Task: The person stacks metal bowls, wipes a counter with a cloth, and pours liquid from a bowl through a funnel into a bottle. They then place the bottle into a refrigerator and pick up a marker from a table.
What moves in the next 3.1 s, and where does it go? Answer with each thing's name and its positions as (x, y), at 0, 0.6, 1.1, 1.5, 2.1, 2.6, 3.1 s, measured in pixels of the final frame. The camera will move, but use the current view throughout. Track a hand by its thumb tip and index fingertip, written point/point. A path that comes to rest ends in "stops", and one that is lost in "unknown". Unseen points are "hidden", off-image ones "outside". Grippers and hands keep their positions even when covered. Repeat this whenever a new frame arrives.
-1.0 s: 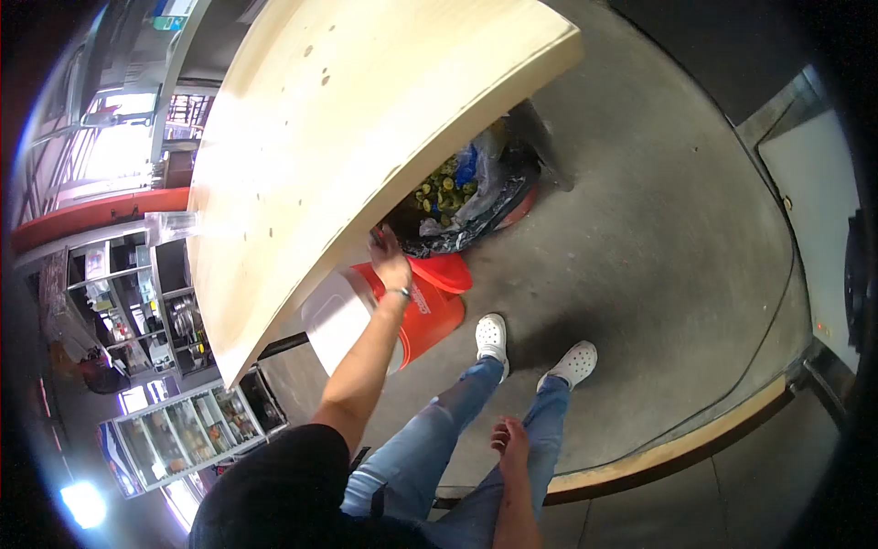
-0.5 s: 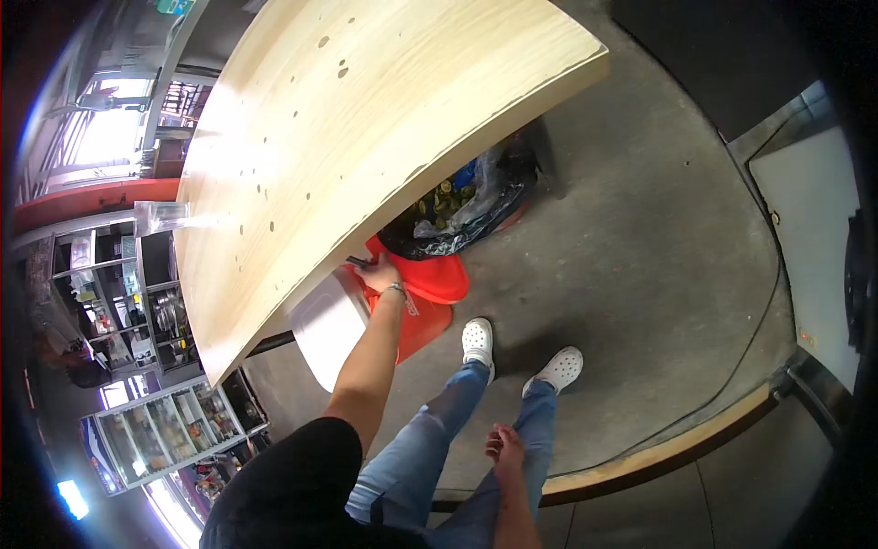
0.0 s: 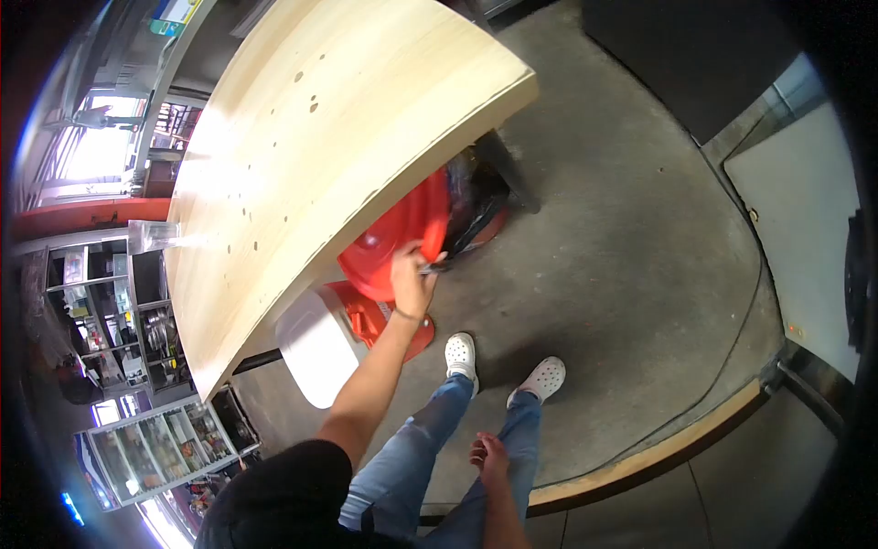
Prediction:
red plastic bin lid: (395, 231) (425, 212) (386, 247) (386, 247) hidden hidden hidden
black marker: (431, 268) (462, 263) (533, 127) hidden hidden hidden hidden
left hand: (438, 257)/(420, 258) (475, 254)/(439, 234) (761, 476)/(769, 391) unknown
right hand: (487, 435)/(480, 431) (540, 450)/(534, 446) (753, 422)/(728, 367) unknown

